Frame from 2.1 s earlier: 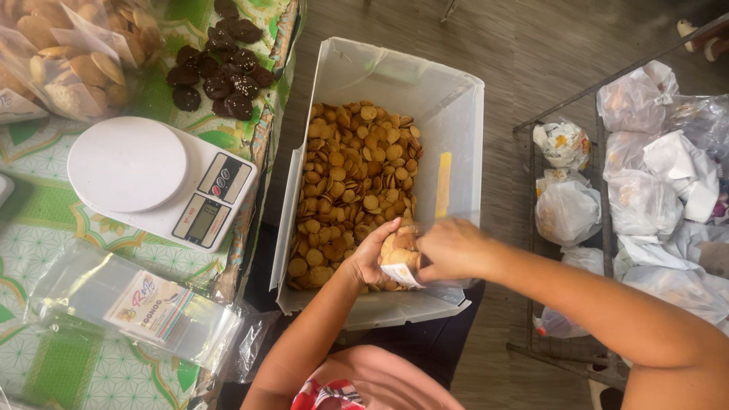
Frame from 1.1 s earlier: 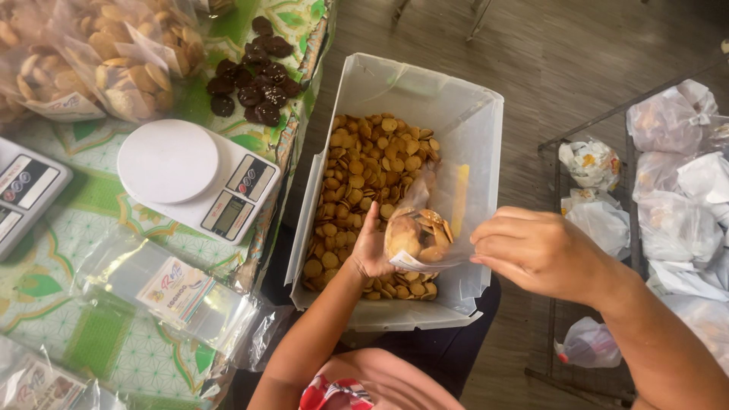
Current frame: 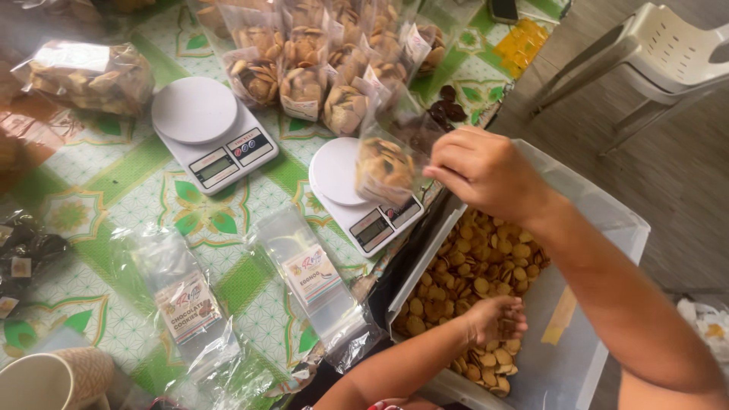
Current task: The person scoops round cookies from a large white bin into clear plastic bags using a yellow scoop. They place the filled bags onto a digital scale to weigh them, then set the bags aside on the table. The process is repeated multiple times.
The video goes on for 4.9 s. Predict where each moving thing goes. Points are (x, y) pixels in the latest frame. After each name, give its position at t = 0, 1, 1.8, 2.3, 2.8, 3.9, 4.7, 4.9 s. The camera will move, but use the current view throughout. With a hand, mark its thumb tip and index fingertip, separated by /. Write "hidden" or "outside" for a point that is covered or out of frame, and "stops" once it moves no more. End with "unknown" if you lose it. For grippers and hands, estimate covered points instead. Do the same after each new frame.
clear labelled bag of cookies: (387, 165) (352, 156) (363, 158) stops
round golden cookie: hidden hidden hidden (393, 144) (492, 315) hidden hidden hidden
round golden cookie: hidden hidden hidden hidden hidden hidden (507, 235) (497, 310)
left hand: (517, 300)/(520, 309) (524, 309)/(525, 321) (527, 315)/(523, 321) (517, 301)/(522, 315) (479, 285)/(489, 298) (523, 319)/(514, 318) (479, 279)/(504, 279) (482, 276)/(501, 281)
right hand: (429, 175)/(441, 169) (392, 155)/(397, 133) (383, 157)/(374, 161) (415, 150)/(411, 139) (541, 227)/(514, 172) (368, 153)/(370, 155) (527, 204)/(499, 156) (524, 233)/(501, 174)

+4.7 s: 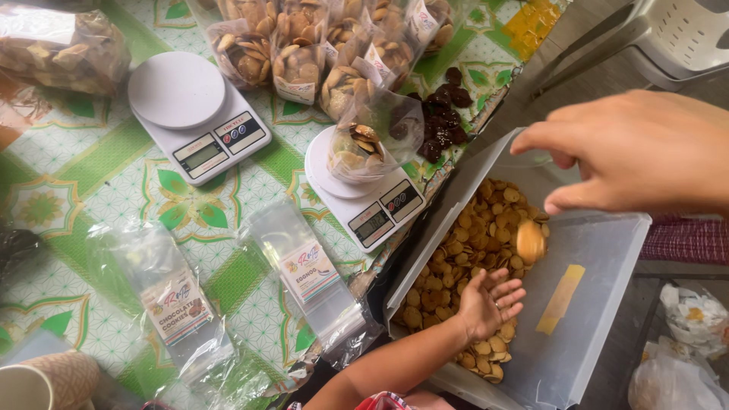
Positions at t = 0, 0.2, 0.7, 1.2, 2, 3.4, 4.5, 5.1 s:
clear labelled bag of cookies: (362, 146) (362, 146) (362, 146) (478, 118) (437, 19) stops
clear labelled plastic bag: (305, 272) (305, 272) (305, 272) (305, 272) (305, 272) (514, 260) (499, 318) (488, 316)
round golden cookie: (530, 240) (500, 304) hidden hidden hidden hidden hidden hidden
left hand: (482, 272)/(508, 273) (486, 270)/(503, 274) (546, 325)/(513, 272) (518, 363)/(522, 329) (518, 363)/(524, 338) (489, 254)/(500, 262) (524, 261)/(518, 282) (524, 260)/(516, 284)
right hand: (554, 208)/(522, 152) (552, 241)/(525, 174) (396, 182)/(408, 104) (506, 41)/(520, 56) (410, 111)/(429, 121) (548, 274)/(538, 272) (538, 276)/(521, 286) (532, 277)/(515, 289)

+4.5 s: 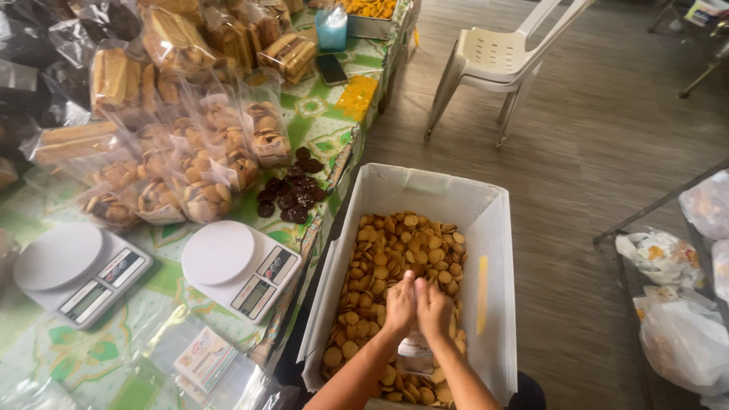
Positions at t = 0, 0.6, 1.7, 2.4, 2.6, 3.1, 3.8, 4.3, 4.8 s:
clear labelled plastic bag: (416, 339) (405, 342) (417, 300) (416, 295) (416, 293) (419, 295) (425, 291) (394, 291) (424, 307)
left hand: (407, 277)/(411, 298) (404, 276)/(409, 300) (404, 273)/(412, 276) (413, 282)/(416, 285) (418, 285)/(417, 288) (408, 281)/(406, 279) (420, 319)/(435, 285) (427, 337)/(437, 306) (443, 361)/(466, 335)
right hand: (415, 285)/(412, 300) (410, 289)/(409, 305) (421, 293)/(417, 276) (426, 289)/(417, 285) (429, 291)/(422, 289) (433, 289)/(428, 289) (453, 303)/(450, 294) (416, 313)/(406, 293) (412, 311)/(411, 292)

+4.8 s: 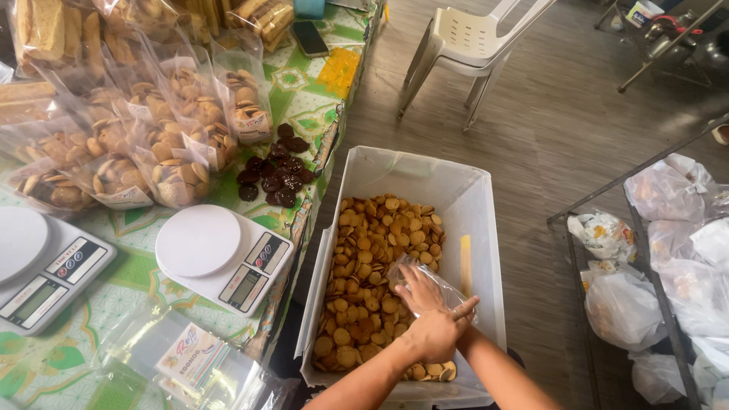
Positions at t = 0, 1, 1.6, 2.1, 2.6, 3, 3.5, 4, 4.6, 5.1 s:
clear labelled plastic bag: (424, 289) (450, 319) (455, 334) (455, 329) (468, 330) (466, 339) (456, 319) (411, 247) (429, 262) (425, 268)
left hand: (443, 342)/(465, 314) (423, 318)/(455, 283) (448, 330)/(467, 288) (454, 311)/(460, 285) (460, 326)/(466, 292) (453, 316)/(466, 292) (431, 288)/(443, 270) (366, 247)/(388, 244) (383, 251)/(405, 247) (380, 251)/(412, 248)
right hand: (405, 293)/(403, 274) (426, 300)/(422, 296) (430, 310)/(424, 316) (434, 309)/(427, 307) (437, 318)/(440, 299) (442, 321)/(430, 315) (467, 313)/(440, 300) (434, 254)/(437, 246) (389, 293)/(387, 280) (395, 330)/(383, 316)

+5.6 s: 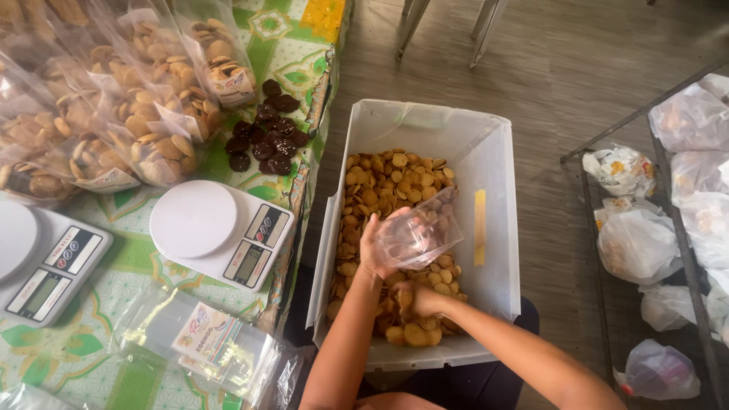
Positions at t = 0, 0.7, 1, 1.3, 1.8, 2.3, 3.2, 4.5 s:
clear labelled plastic bag: (419, 233) (412, 234) (422, 232) (405, 218) (408, 234) (418, 236) (408, 225) (412, 234)
handful of round cookies: (403, 298) (477, 208) (409, 241) (405, 229) (402, 242) (403, 245) hidden hidden
handful of round cookies: hidden hidden hidden hidden hidden (455, 272) (399, 234) hidden
right hand: (406, 316)/(393, 295) (459, 221)/(487, 178) (487, 197)/(486, 188) (423, 253)/(421, 251) (397, 308)/(392, 288) (447, 272)/(438, 259) (439, 223)/(440, 220) (436, 284)/(423, 250)

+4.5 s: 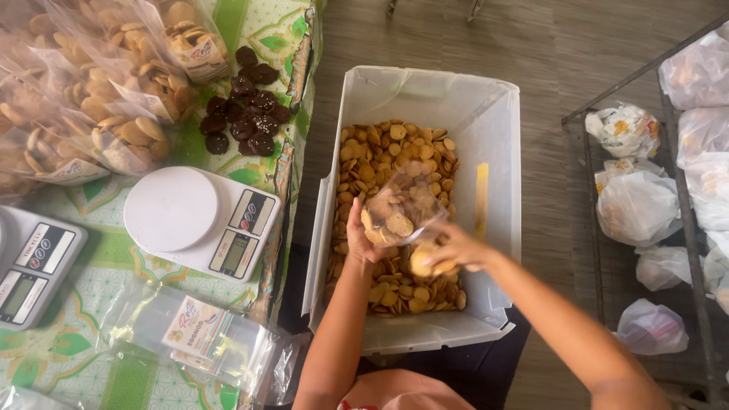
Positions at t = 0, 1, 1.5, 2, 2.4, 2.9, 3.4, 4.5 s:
clear labelled plastic bag: (400, 210) (409, 209) (413, 234) (430, 250) (426, 246) (425, 249) (434, 247) (431, 241)
handful of round cookies: (431, 259) (419, 204) hidden hidden hidden hidden hidden hidden
left hand: (355, 198)/(391, 191) (368, 198)/(407, 197) (373, 207)/(413, 196) (398, 237)/(418, 202) (387, 221)/(412, 201) (391, 224)/(420, 204) (401, 227)/(419, 207) (402, 217)/(424, 206)
right hand: (426, 261)/(411, 226) (433, 204)/(421, 184) (436, 258)/(408, 209) (450, 245)/(440, 216) (444, 239)/(453, 239) (441, 246)/(422, 225) (450, 231)/(453, 214) (450, 260)/(452, 250)

